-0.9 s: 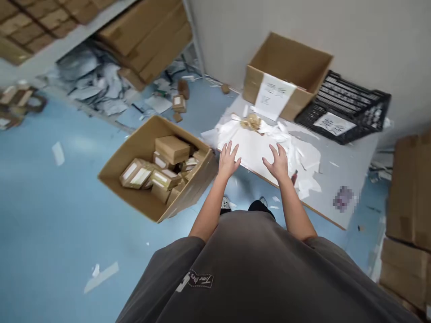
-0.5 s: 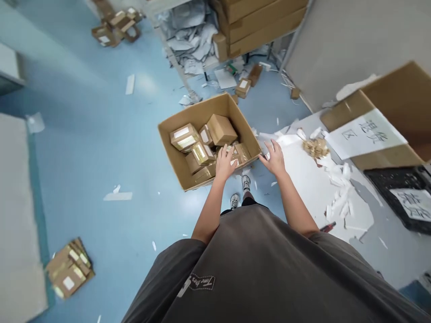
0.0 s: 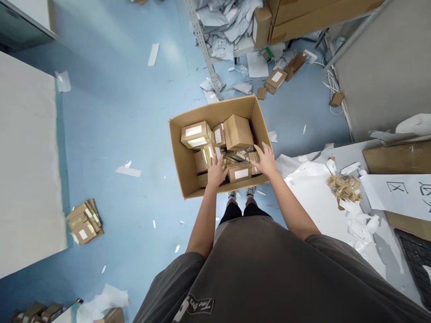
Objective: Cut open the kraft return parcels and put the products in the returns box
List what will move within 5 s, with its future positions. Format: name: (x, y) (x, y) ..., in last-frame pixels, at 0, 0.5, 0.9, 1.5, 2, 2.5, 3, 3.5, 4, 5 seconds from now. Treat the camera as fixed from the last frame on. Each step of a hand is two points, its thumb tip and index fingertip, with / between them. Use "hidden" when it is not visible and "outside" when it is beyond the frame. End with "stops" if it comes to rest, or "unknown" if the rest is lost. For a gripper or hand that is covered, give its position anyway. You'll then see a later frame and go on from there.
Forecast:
small plain kraft cardboard parcel: (238, 132) (238, 132) (239, 133) (237, 141) (237, 141) (237, 141) (236, 146) (236, 151) (262, 160) (322, 229)
left hand: (227, 168)/(222, 155) (232, 134)/(230, 124) (244, 125)/(240, 116) (240, 139)/(237, 126) (237, 138)/(235, 124) (236, 140)/(232, 127) (232, 139)/(228, 130) (228, 142)/(224, 132) (253, 154)/(251, 134) (316, 233)/(307, 222)
right hand: (251, 160)/(254, 146) (240, 151)/(243, 138) (238, 152)/(242, 139) (231, 161)/(238, 146) (227, 156)/(240, 142) (228, 158)/(239, 142) unknown

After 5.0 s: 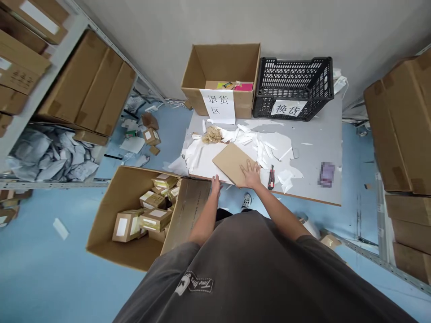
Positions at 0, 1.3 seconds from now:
small plain kraft cardboard parcel: (234, 163) (246, 158)
left hand: (224, 172)/(222, 172) (234, 163)/(229, 154)
right hand: (236, 186)/(240, 164) (252, 158)/(254, 145)

